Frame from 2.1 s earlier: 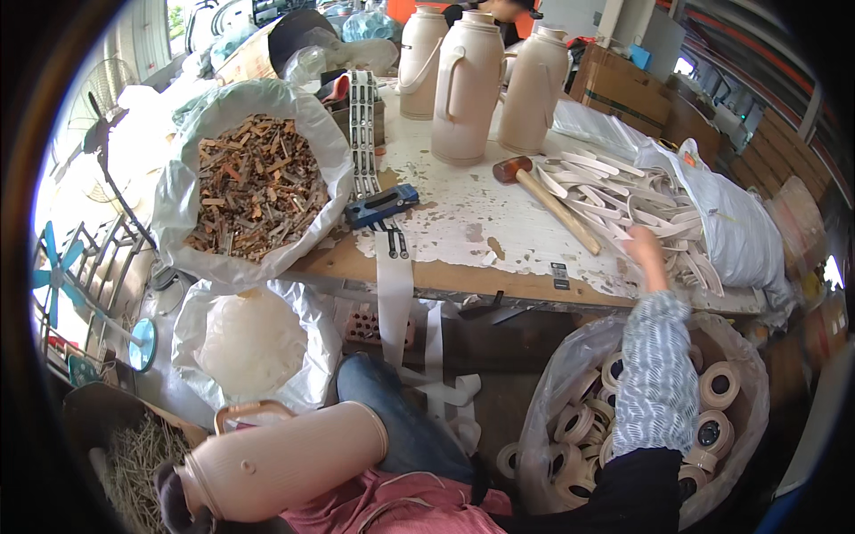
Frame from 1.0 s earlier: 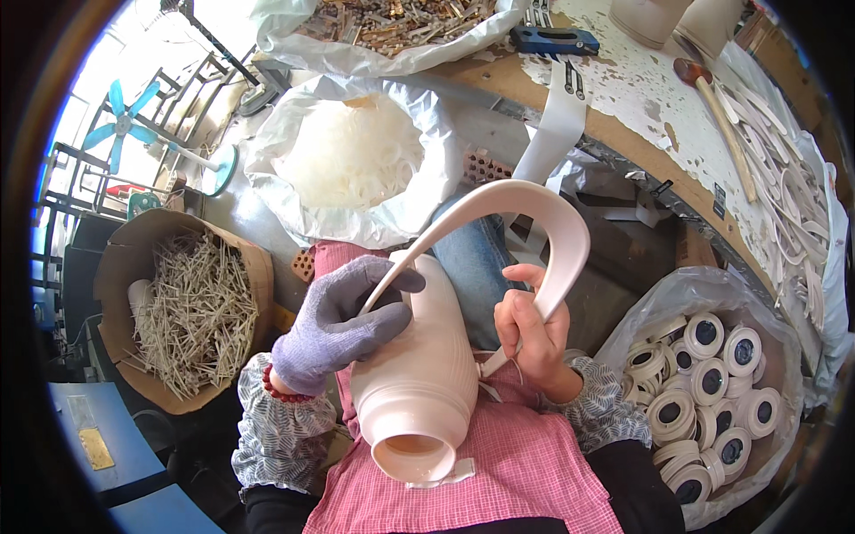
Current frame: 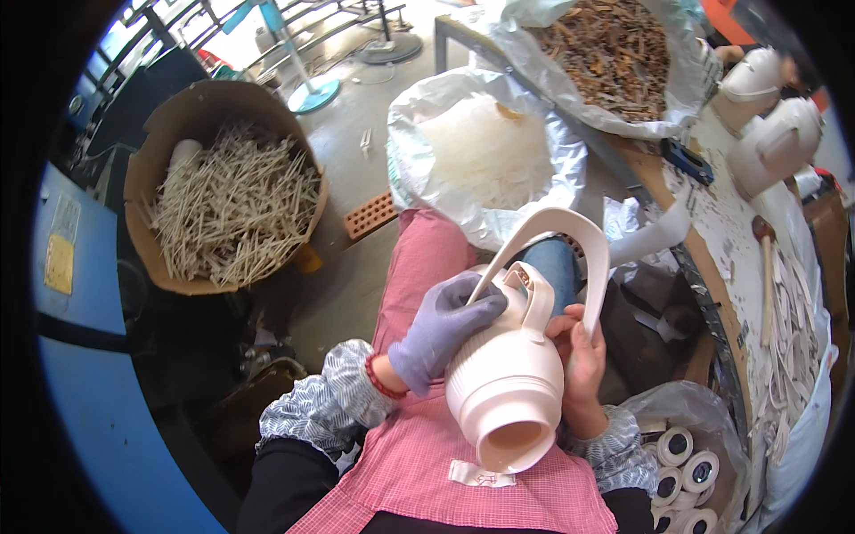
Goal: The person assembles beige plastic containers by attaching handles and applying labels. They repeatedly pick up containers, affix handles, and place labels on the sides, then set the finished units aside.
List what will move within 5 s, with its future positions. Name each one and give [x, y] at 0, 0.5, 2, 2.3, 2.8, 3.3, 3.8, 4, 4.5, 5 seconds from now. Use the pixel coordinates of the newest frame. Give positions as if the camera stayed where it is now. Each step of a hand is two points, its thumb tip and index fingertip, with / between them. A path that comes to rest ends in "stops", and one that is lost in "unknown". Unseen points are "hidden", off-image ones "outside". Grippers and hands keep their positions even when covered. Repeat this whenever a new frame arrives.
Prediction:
beige plastic thermos shell: [505, 374] [513, 286] [771, 129] stops
beige U-shaped carry handle: [558, 219] [200, 124] hidden hidden hidden hidden hidden hidden hidden hidden
beige plastic thermos shell: hidden hidden hidden hidden [342, 456] [291, 392] [519, 285] [524, 278] [473, 263] [455, 275]
white backing strip of labels: [679, 214] [679, 214] [673, 205] [655, 209] [664, 211] [673, 212] [667, 204] [671, 200] stops
small dark label sticker: hidden hidden hidden hidden hidden hidden hidden hidden [657, 228] [453, 260]
left hand: [498, 301]/[501, 298] [443, 216]/[473, 189] [547, 286]/[573, 254] [314, 326]/[307, 314] [329, 449]/[306, 435] [284, 404]/[280, 400] [485, 410]/[486, 400] [514, 230]/[530, 212] [455, 138]/[449, 137] [432, 223]/[439, 184]
right hand: [577, 324]/[566, 308] [553, 214]/[560, 156] [661, 237]/[671, 218] [667, 219]/[668, 216] [688, 221]/[691, 213] [662, 234]/[676, 212] [661, 222]/[668, 213] [662, 222]/[669, 212] [654, 242]/[660, 240] [468, 256]/[472, 258]

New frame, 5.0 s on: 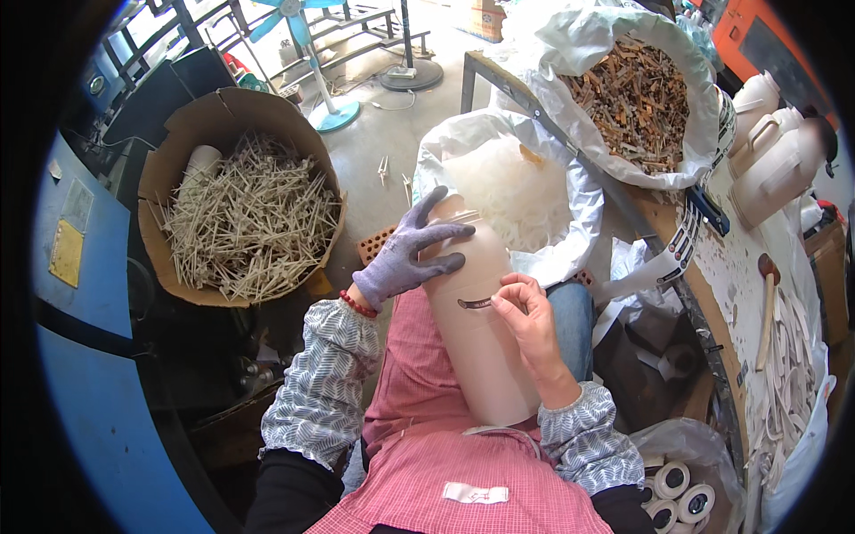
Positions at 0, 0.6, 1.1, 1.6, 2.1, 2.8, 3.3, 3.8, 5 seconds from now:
beige plastic thermos shell: [478, 318] [474, 321] [483, 321] [482, 322] [484, 320] [481, 323] [381, 279] [354, 317] [562, 263]
left hand: [458, 267]/[468, 229] [461, 304]/[470, 235] [471, 292]/[485, 230] [470, 285]/[482, 233] [473, 303]/[483, 231] [463, 261]/[455, 222] [265, 213]/[240, 172] [268, 328]/[246, 333] [607, 296]/[628, 207]
right hand: [491, 300]/[495, 302] [490, 297]/[495, 298] [498, 310]/[504, 309] [499, 303]/[503, 303] [510, 299]/[512, 301] [505, 285]/[530, 274] [449, 347]/[463, 310] [539, 229]/[538, 221] [625, 274]/[623, 260]

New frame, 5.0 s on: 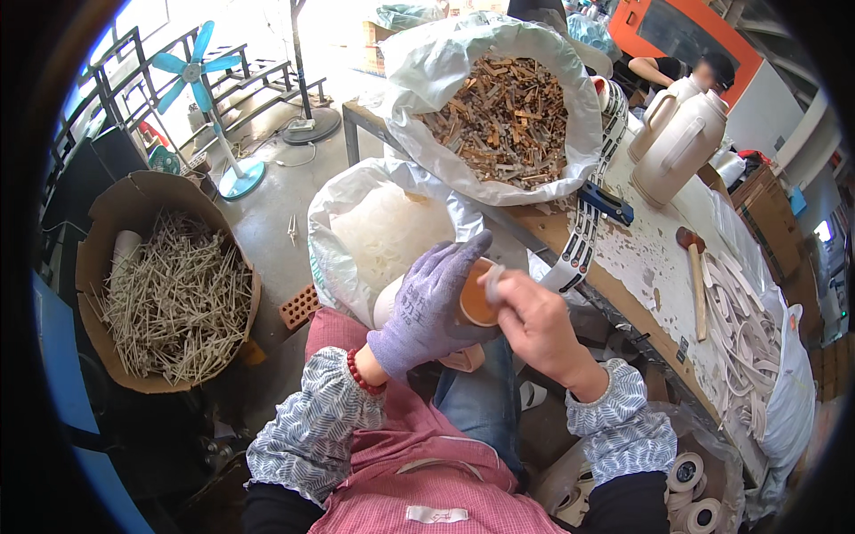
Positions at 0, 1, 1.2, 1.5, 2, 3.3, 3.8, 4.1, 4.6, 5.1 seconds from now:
beige plastic thermos shell: [430, 310] [425, 324] [432, 325] [377, 308] [408, 378] [428, 432] [424, 408] [409, 415] [384, 423] [390, 423]
copper-coloured handle trim piece: hidden hidden hidden hidden hidden hidden hidden [422, 285] [398, 435] [396, 464]
left hand: [489, 328]/[486, 240] [491, 354]/[513, 288] [500, 365]/[524, 306] [251, 321]/[227, 251] [358, 370]/[362, 322] [402, 374]/[398, 378] [391, 415]/[389, 384] [395, 366]/[392, 330] [383, 460]/[380, 426] [388, 484]/[384, 455]
right hand: [499, 304]/[491, 292] [485, 336]/[487, 328] [501, 365]/[495, 354] [531, 144]/[524, 137] [515, 139]/[515, 138] [419, 374]/[420, 370] [517, 149]/[512, 136] [430, 280]/[425, 272] [416, 442]/[403, 431] [412, 476]/[411, 463]

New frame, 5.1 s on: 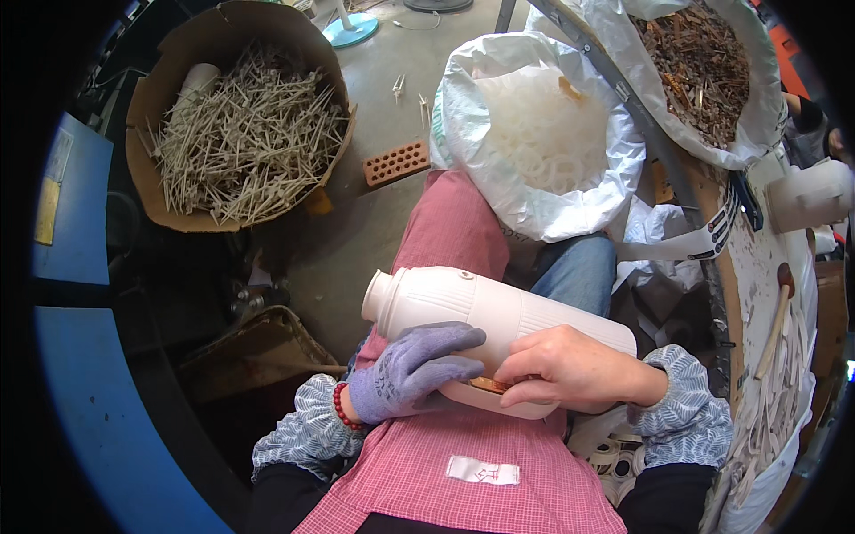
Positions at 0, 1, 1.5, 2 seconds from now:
beige plastic thermos shell: [497, 331] [651, 353] [680, 306] [672, 308]
copper-coloured handle trim piece: hidden [689, 325] [718, 263] [715, 265]
wooden-handled mallet: [780, 315] [780, 315] [767, 284] [760, 296]
left hand: [459, 401]/[478, 370] [620, 255]/[625, 228] [663, 186]/[658, 189] [657, 188]/[652, 180]
right hand: [505, 406]/[503, 388] [693, 337]/[685, 321] [758, 283]/[771, 285] [753, 285]/[749, 284]

